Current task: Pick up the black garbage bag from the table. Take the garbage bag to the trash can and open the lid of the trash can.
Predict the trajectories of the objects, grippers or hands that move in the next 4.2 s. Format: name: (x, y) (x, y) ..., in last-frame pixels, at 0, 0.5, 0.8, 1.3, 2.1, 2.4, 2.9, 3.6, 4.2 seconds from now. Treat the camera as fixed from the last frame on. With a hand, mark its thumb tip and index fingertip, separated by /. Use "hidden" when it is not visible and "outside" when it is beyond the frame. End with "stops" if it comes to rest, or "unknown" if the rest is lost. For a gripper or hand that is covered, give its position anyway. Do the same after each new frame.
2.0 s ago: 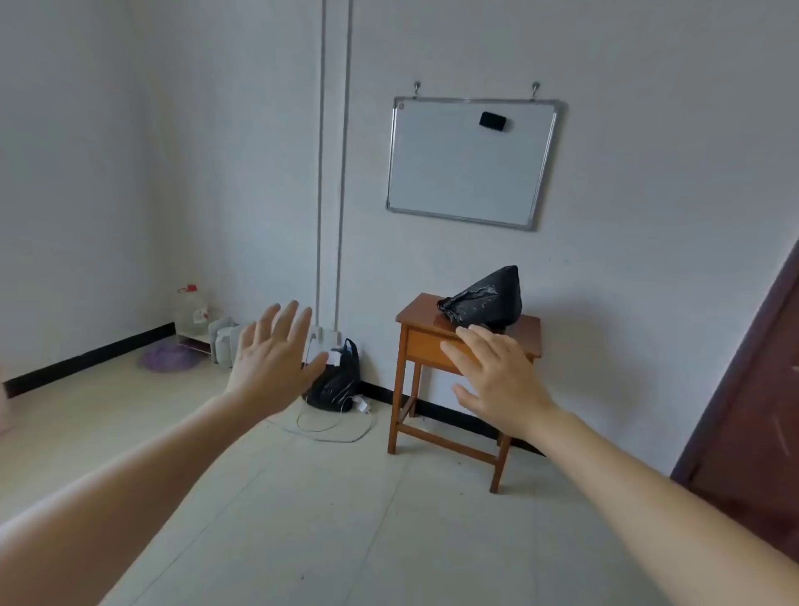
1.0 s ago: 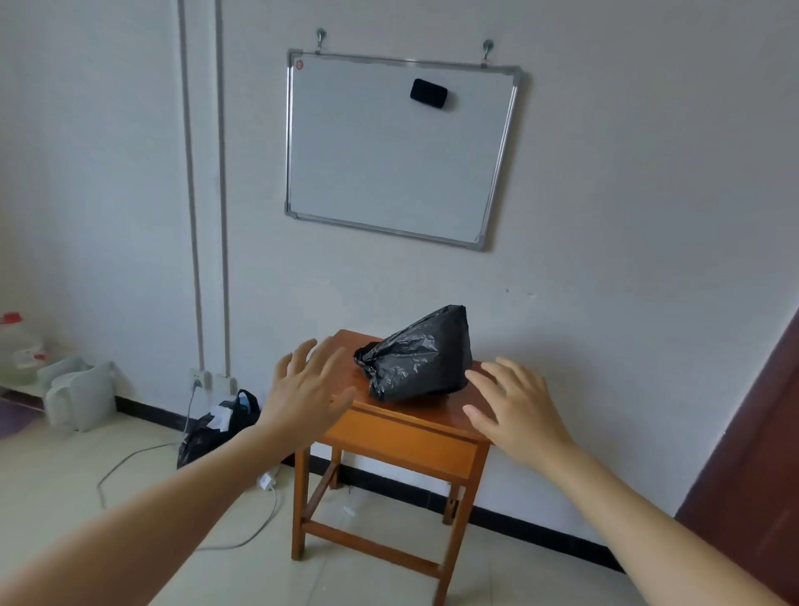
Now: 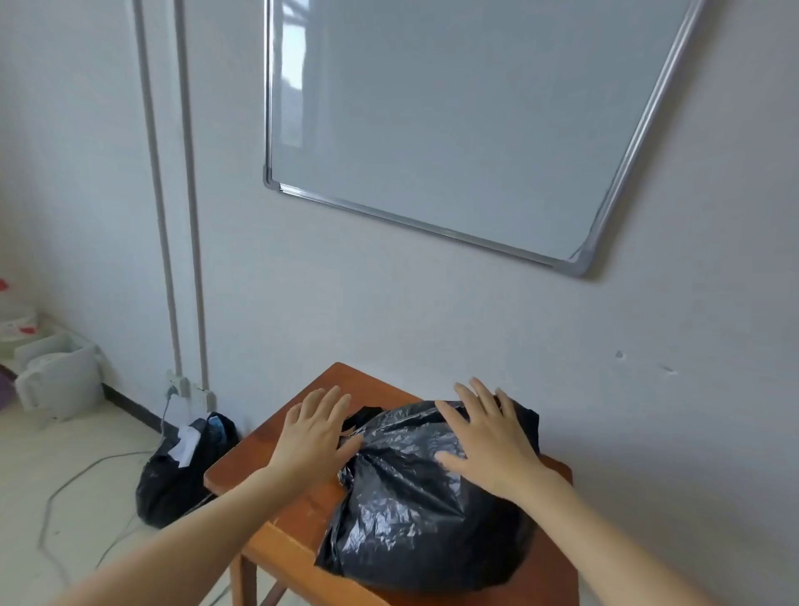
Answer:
black garbage bag: (424, 502) (465, 469) (478, 472) (307, 490) hidden outside hidden outside outside
left hand: (366, 434)/(350, 385) (460, 464)/(428, 396) (454, 452)/(450, 424) (237, 447)/(236, 444) unknown
right hand: (436, 445)/(438, 391) (485, 448)/(478, 398) (505, 429)/(506, 430) (328, 410)/(333, 411) unknown

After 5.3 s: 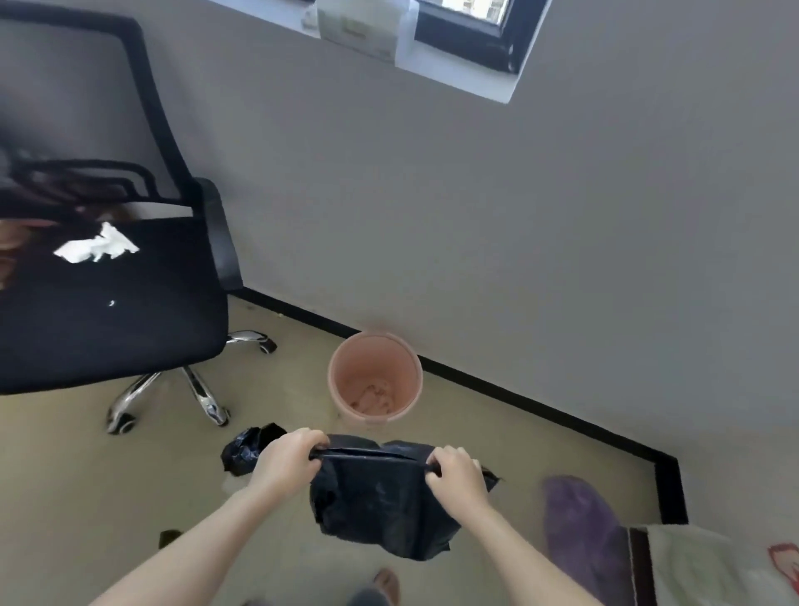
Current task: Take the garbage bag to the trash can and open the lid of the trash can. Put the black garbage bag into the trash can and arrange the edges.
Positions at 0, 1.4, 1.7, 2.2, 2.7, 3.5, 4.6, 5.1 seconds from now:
black garbage bag: (377, 494) (356, 476) (356, 476) (356, 476) (356, 476) (356, 476) (363, 493) (396, 480)
pink ring lid: (376, 375) (376, 375) (374, 380) (374, 378) (391, 331) (403, 323) stops
left hand: (314, 452)/(329, 437) (350, 414)/(341, 396) (342, 449)/(339, 415) (341, 438)/(341, 405) (327, 427)/(331, 398) (335, 434)/(334, 403) (378, 483)/(381, 447) (400, 445)/(398, 408)
right hand: (431, 465)/(426, 463) (371, 430)/(373, 408) (378, 423)/(372, 406) (374, 407)/(368, 390) (387, 322)/(390, 315) (384, 402)/(383, 383) (415, 473)/(406, 471) (427, 416)/(420, 419)

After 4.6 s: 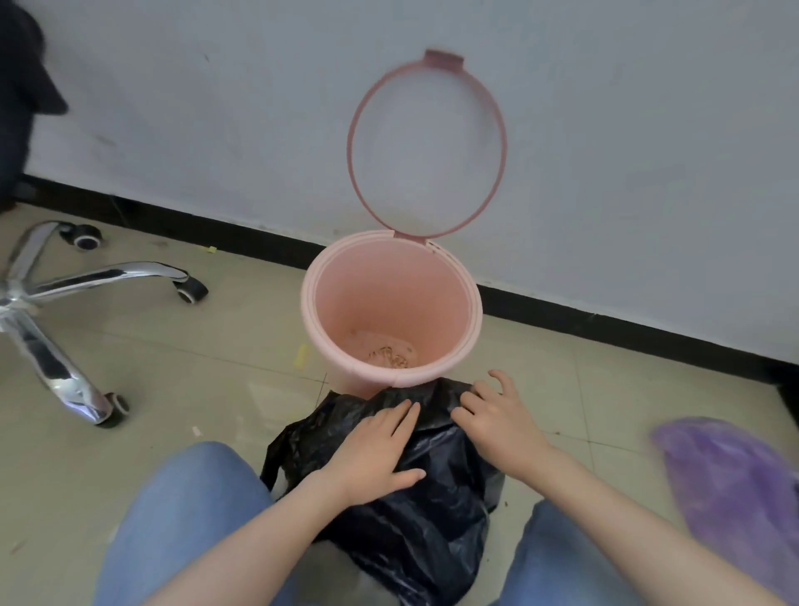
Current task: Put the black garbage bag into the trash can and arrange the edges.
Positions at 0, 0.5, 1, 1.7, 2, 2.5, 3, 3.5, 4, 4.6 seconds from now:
black garbage bag: (406, 494) (524, 434) (417, 328) (379, 334) (391, 355) (391, 334) (394, 324) (411, 318) (399, 335) (407, 376)
left hand: (429, 467)/(420, 396) (488, 358)/(464, 278) (333, 261)/(339, 259) (270, 304)/(263, 275) (377, 273)/(348, 244) (366, 266)/(351, 251) (325, 250)/(319, 242) (381, 241)/(385, 232) (401, 226)/(359, 224) (379, 368)/(369, 316)
right hand: (498, 434)/(481, 432) (558, 264)/(538, 277) (513, 273)/(528, 229) (461, 284)/(472, 268) (420, 307)/(425, 247) (451, 348)/(442, 304) (562, 396)/(554, 401) (402, 362)/(455, 274) (402, 327)/(440, 267) (443, 333)/(436, 339)

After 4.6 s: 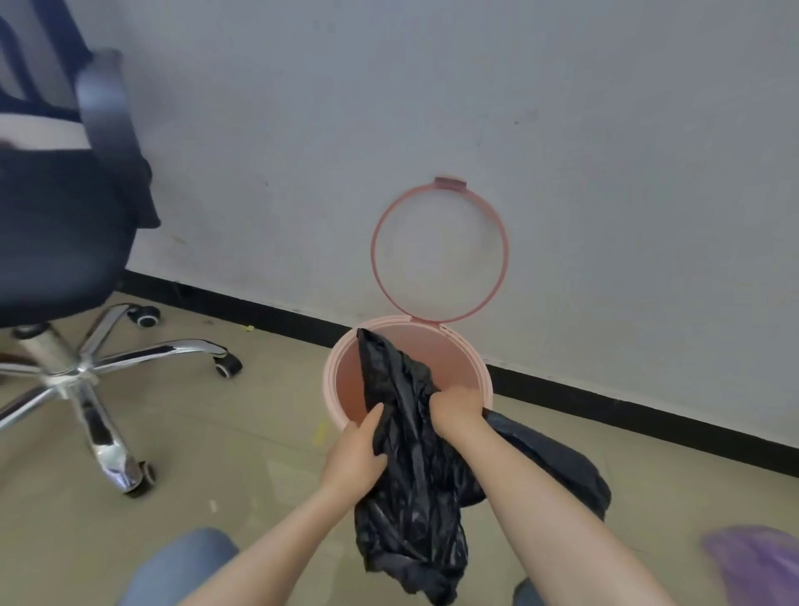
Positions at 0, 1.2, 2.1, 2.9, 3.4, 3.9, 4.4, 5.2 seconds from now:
black garbage bag: (412, 456) (420, 380) (402, 432) (411, 439) (417, 442) (423, 430) (404, 399) (415, 390)
left hand: (388, 447)/(381, 397) (407, 382)/(386, 358) (409, 514)/(399, 430) (387, 382)/(389, 347) (392, 392)/(400, 389) (397, 469)/(402, 416) (320, 355)/(328, 365) (301, 480)/(324, 453)
right hand: (450, 415)/(444, 420) (453, 358)/(470, 315) (417, 476)/(417, 421) (454, 414)/(449, 424) (454, 411)/(443, 409) (439, 398)/(446, 353) (505, 404)/(501, 385) (533, 487)/(505, 447)

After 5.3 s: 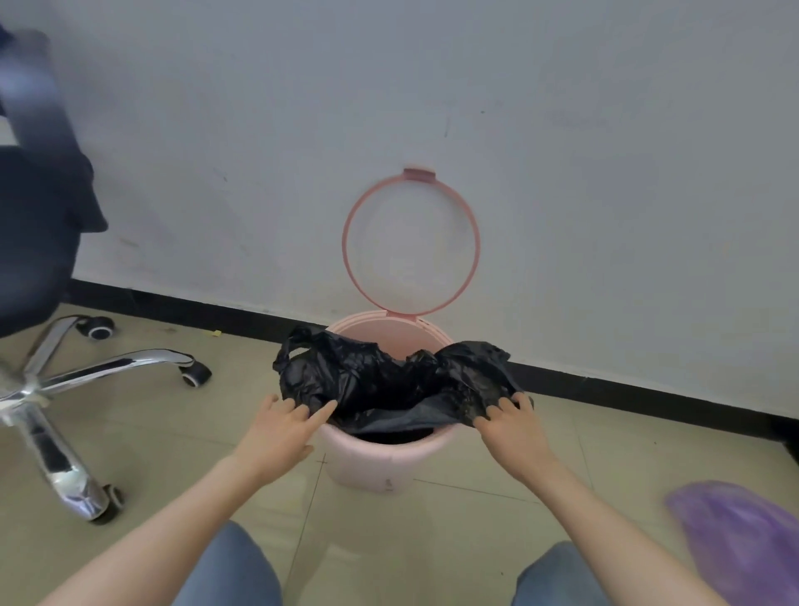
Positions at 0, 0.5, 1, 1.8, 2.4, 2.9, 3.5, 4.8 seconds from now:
black garbage bag: (395, 387) (390, 406) (388, 402) (373, 439) (375, 464) (364, 490) (367, 520) (358, 483)
pink trash can: (390, 410) (390, 410) (390, 410) (380, 432) (379, 453) (373, 500) (373, 513) (369, 508)
left hand: (313, 440)/(334, 396) (301, 455)/(298, 464) (351, 432)/(334, 408) (320, 460)/(275, 403) (314, 457)/(283, 453) (293, 409)/(295, 426) (321, 435)/(316, 441) (304, 400)/(290, 378)
right hand: (523, 469)/(500, 450) (492, 496)/(477, 476) (472, 448)/(467, 446) (443, 417)/(458, 385) (448, 446)/(448, 392) (451, 469)/(442, 412) (448, 466)/(438, 418) (429, 437)/(439, 424)

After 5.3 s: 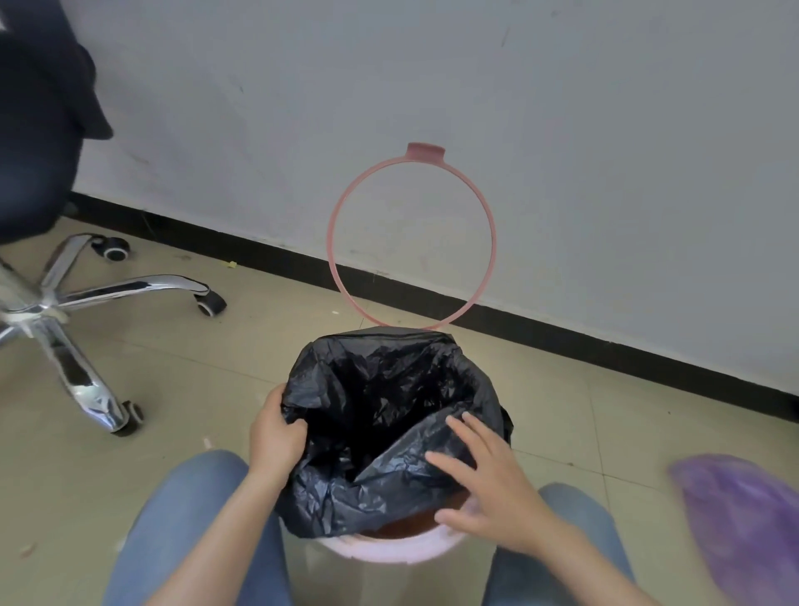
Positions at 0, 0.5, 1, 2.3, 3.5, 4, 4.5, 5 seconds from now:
black garbage bag: (385, 425) (392, 390) (383, 396) (373, 389) (396, 465) (398, 462) (395, 463) (393, 450)
pink trash can: (390, 452) (397, 418) (388, 422) (371, 392) (392, 455) (395, 458) (392, 458) (393, 450)
left hand: (296, 424)/(293, 384) (309, 383)/(307, 353) (300, 397)/(287, 363) (276, 472)/(305, 437) (320, 425)/(271, 388) (331, 379)/(330, 384) (335, 380)/(341, 381) (307, 342)/(310, 349)
right hand: (434, 507)/(423, 450) (459, 447)/(451, 412) (465, 435)/(452, 425) (467, 440)/(457, 459) (473, 429)/(487, 379) (440, 362)/(444, 332) (433, 363)/(435, 329) (429, 362)/(431, 329)

